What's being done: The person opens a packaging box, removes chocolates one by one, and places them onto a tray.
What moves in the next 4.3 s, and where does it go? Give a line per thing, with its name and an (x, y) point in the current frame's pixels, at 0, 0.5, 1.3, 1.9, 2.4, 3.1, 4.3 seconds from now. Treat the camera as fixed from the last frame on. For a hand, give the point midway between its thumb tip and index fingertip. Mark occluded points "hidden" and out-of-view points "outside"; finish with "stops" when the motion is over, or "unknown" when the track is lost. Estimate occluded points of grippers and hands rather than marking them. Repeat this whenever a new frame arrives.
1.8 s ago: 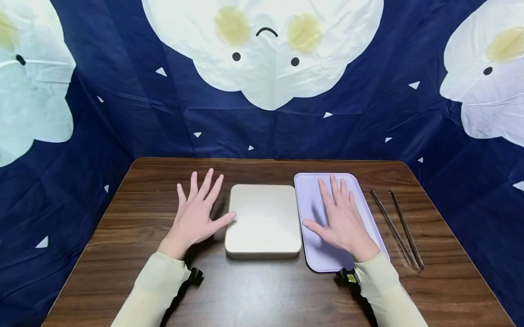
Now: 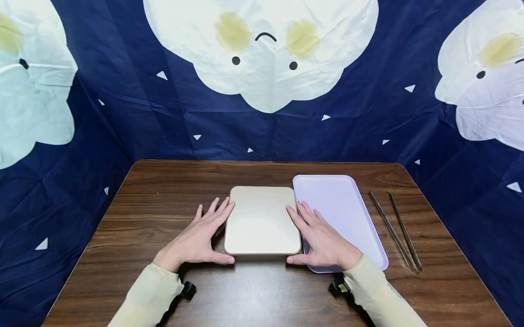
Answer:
square gold tin lid: (263, 220) (263, 219) (263, 214) (266, 212) (267, 211) (269, 204) (268, 206)
left hand: (227, 232) (226, 230) (226, 227) (227, 225) (224, 213) (219, 202) (219, 192)

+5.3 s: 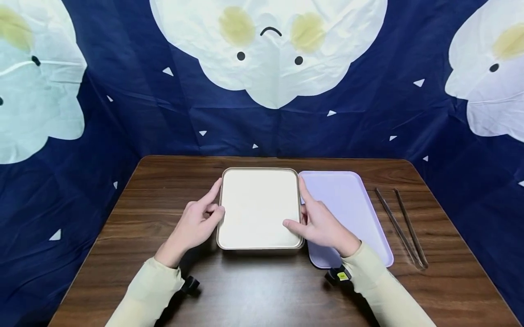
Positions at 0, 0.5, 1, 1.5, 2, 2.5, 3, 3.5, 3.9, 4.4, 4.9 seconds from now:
square gold tin lid: (260, 208) (234, 211) (202, 217) (173, 226) (167, 228) (169, 227) (173, 226) stops
left hand: (214, 193) (190, 196) (161, 202) (135, 212) (130, 213) (135, 211) (139, 210) stops
right hand: (286, 198) (261, 201) (229, 207) (197, 216) (189, 220) (190, 221) (193, 222) stops

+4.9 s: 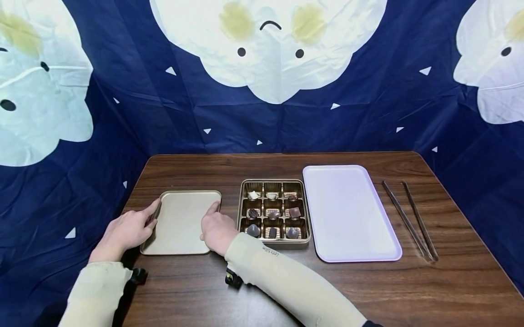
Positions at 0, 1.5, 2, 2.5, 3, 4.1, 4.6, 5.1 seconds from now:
left hand: (149, 210) (218, 201) (243, 204) (236, 209) (235, 211) unknown
right hand: (201, 220) (237, 201) (286, 196) (342, 196) (387, 206) (410, 227) (411, 226) (415, 223)

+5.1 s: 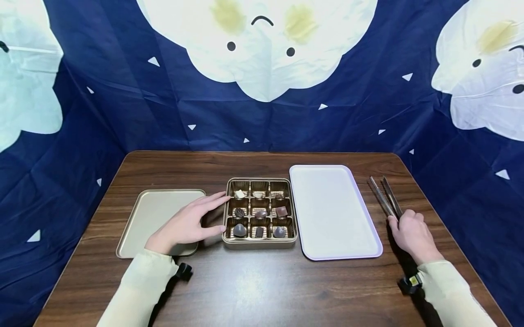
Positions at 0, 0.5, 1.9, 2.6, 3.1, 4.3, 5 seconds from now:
metal tongs: (394, 213) (393, 206) (325, 191) (290, 193) (279, 192) (274, 189) (268, 188)
right hand: (395, 221) (394, 214) (322, 195) (289, 200) (282, 199) (275, 194) (267, 195)

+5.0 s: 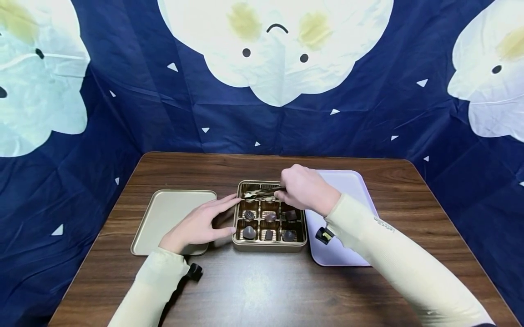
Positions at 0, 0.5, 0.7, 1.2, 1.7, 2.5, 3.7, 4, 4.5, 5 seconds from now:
metal tongs: (277, 190) (281, 192) (283, 193) (287, 195) (291, 199) (324, 182) (348, 194) (349, 194) (353, 190) (342, 192)
white chocolate piece: (249, 194) (249, 194) (249, 194) (249, 193) (249, 193) (278, 168) (313, 181) stops
right hand: (276, 197) (280, 199) (281, 200) (282, 199) (286, 202) (322, 191) (345, 200) (345, 201) (351, 196) (341, 199)

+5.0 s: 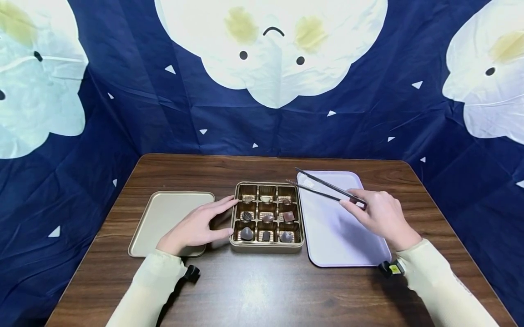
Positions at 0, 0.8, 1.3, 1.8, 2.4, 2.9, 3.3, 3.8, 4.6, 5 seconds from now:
metal tongs: (338, 193) (313, 197) (308, 195) (304, 192) (299, 191) (300, 192) (305, 194) (308, 197) (316, 197) (341, 192)
cream chocolate piece: (266, 198) (266, 198) (266, 198) (266, 198) (267, 197) (266, 196) (265, 196) (265, 195) (269, 189) (296, 180)
right hand: (338, 200) (318, 206) (313, 202) (309, 199) (302, 198) (302, 199) (303, 199) (308, 205) (317, 205) (343, 200)

